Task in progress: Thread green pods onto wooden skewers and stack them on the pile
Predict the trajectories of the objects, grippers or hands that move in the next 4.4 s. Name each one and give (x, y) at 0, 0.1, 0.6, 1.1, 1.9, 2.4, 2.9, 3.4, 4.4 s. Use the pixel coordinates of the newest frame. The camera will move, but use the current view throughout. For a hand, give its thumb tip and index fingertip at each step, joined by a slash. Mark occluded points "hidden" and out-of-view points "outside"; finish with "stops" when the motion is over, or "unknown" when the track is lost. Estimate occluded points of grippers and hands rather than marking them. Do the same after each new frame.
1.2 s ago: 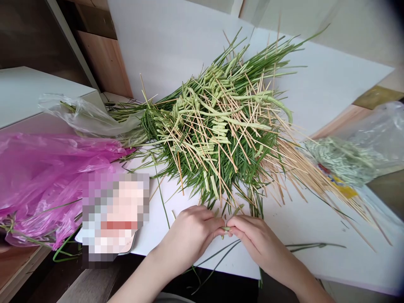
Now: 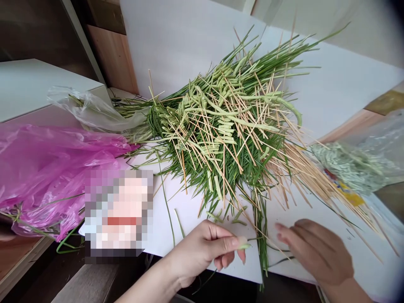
short green pod piece: hidden hidden (219, 220) (235, 236) (224, 229) (238, 241) (242, 236) (214, 212) (218, 209)
short green pod piece: (243, 244) (237, 234) (212, 211) (212, 211) (212, 211) (212, 211) (212, 211) hidden hidden
left hand: (248, 238)/(247, 264) (240, 231)/(241, 245) (215, 212)/(218, 207) (237, 240)/(241, 239) (232, 233)/(229, 228) (244, 244)/(240, 254) (247, 232)/(235, 265) (212, 213)/(219, 205) (215, 209)/(214, 206)
right hand: (281, 230)/(270, 230) (281, 220)/(270, 214) (240, 233)/(226, 211) (233, 232)/(221, 206) (233, 224)/(236, 241) (237, 236)/(248, 258) (279, 243)/(270, 245) (237, 215)/(228, 214) (333, 201)/(339, 202)

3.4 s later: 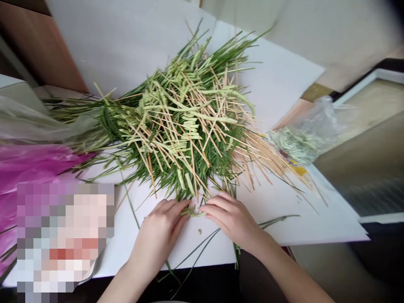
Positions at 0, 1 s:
right hand: (209, 210)/(200, 211) (287, 177)/(292, 177)

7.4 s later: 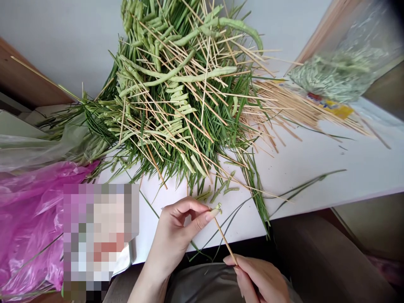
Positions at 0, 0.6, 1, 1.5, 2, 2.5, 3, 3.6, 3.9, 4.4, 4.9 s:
wooden skewer: hidden (248, 252) (247, 252) (243, 258) (238, 261) (239, 262) (240, 262) (241, 265) (242, 266) (248, 255) (254, 250)
short green pod piece: (214, 212) (232, 217) (230, 217) (222, 223) (214, 228) (216, 229) (218, 229) (221, 230) (222, 230) (233, 228) (239, 222)
short green pod piece: hidden (203, 196) (197, 199) (198, 196) (199, 201) (204, 203) (204, 204) (210, 206) (212, 207) (228, 228) (236, 219)
left hand: (217, 215)/(213, 218) (199, 200)/(200, 194) (195, 201)/(194, 199) (198, 197)/(198, 198) (202, 201)/(203, 205) (206, 206)/(203, 214) (205, 205)/(200, 212) (213, 210)/(204, 219) (215, 211)/(206, 220) (229, 219)/(224, 224) (207, 201)/(206, 193)

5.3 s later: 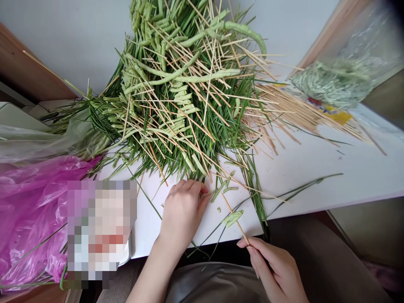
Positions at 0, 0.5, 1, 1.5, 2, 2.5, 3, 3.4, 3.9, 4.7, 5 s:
wooden skewer: (250, 247) (244, 248) (245, 248) (246, 248) (247, 249) (246, 250) (246, 249) (246, 250) (246, 251) (249, 256) (253, 262)
short green pod piece: (235, 219) (226, 222) (228, 222) (228, 222) (228, 224) (228, 224) (228, 224) (228, 224) (228, 225) (232, 228) (238, 234)
short green pod piece: (232, 216) (223, 220) (224, 219) (225, 220) (225, 221) (225, 222) (225, 222) (225, 222) (225, 222) (229, 225) (234, 230)
short green pod piece: (207, 194) (207, 188) (214, 192) (213, 191) (215, 195) (215, 191) (215, 191) (214, 194) (216, 196) (225, 202) (235, 211)
left hand: (205, 194)/(205, 195) (209, 189)/(212, 188) (213, 193)/(215, 193) (213, 192)/(214, 191) (216, 197)/(215, 195) (213, 192)/(214, 190) (214, 192)/(214, 191) (216, 195)/(213, 192) (218, 198)/(214, 194) (228, 204)/(222, 201) (238, 213)/(229, 211)
right hand: (253, 249)/(241, 248) (246, 251)/(235, 251) (247, 250)/(235, 250) (248, 249)/(237, 250) (250, 252)/(238, 251) (249, 253)/(238, 254) (249, 251)/(238, 254) (248, 250)/(237, 255) (247, 252)/(236, 250) (249, 257)/(237, 248) (255, 263)/(242, 255)

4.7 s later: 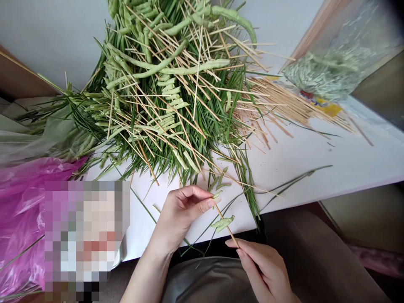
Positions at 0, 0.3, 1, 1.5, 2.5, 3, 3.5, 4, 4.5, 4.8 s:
wooden skewer: (241, 252) (246, 257) (276, 246) (270, 241) (290, 263) (306, 227) (310, 230) (321, 198) (301, 189) (300, 189)
short green pod piece: (225, 226) (230, 230) (247, 202) (238, 205) (264, 221) (291, 201) (295, 207) (287, 167) (277, 169) (276, 169)
short green pod piece: (222, 222) (227, 227) (244, 199) (235, 201) (262, 216) (287, 197) (293, 203) (283, 164) (273, 167) (272, 168)
short green pod piece: (215, 200) (225, 209) hidden hidden hidden (282, 179) (287, 185) (273, 148) (261, 151) (261, 153)
short green pod piece: hidden hidden (200, 199) (200, 197) (205, 225) (218, 215) (230, 206) (259, 147) (260, 138) (259, 144)
left hand: (219, 202)/(213, 199) (228, 211)/(220, 210) (203, 205)/(200, 199) (199, 201)/(196, 199) (215, 229)/(200, 213) unknown
right hand: (242, 253)/(229, 245) (247, 258)/(234, 251) (265, 228)/(252, 235) (260, 225)/(247, 234) (290, 250)/(264, 246) (318, 227)/(287, 231) (322, 227)/(292, 230) (316, 188)/(289, 197) (303, 184)/(286, 194) (301, 184)/(286, 195)

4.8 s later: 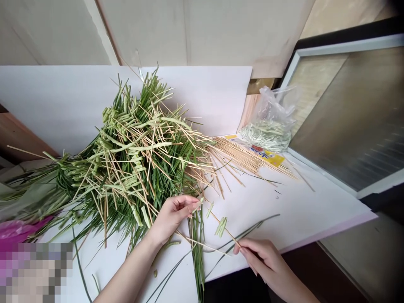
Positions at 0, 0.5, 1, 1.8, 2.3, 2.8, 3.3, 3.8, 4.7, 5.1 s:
short green pod piece: (199, 204) (202, 207) (202, 209) (206, 210) (208, 214) (211, 208) (212, 208) (212, 208) (208, 212) (206, 214)
short green pod piece: hidden hidden hidden hidden hidden hidden hidden (168, 236) (186, 214) (196, 218)
left hand: (201, 204)/(202, 204) (205, 208)/(205, 209) (204, 210)/(203, 211) (210, 211)/(205, 213) (212, 214)/(206, 219) (195, 210)/(194, 206) (175, 224)/(167, 234) (159, 247)/(162, 249) (194, 205)/(190, 207) (202, 205)/(195, 205)

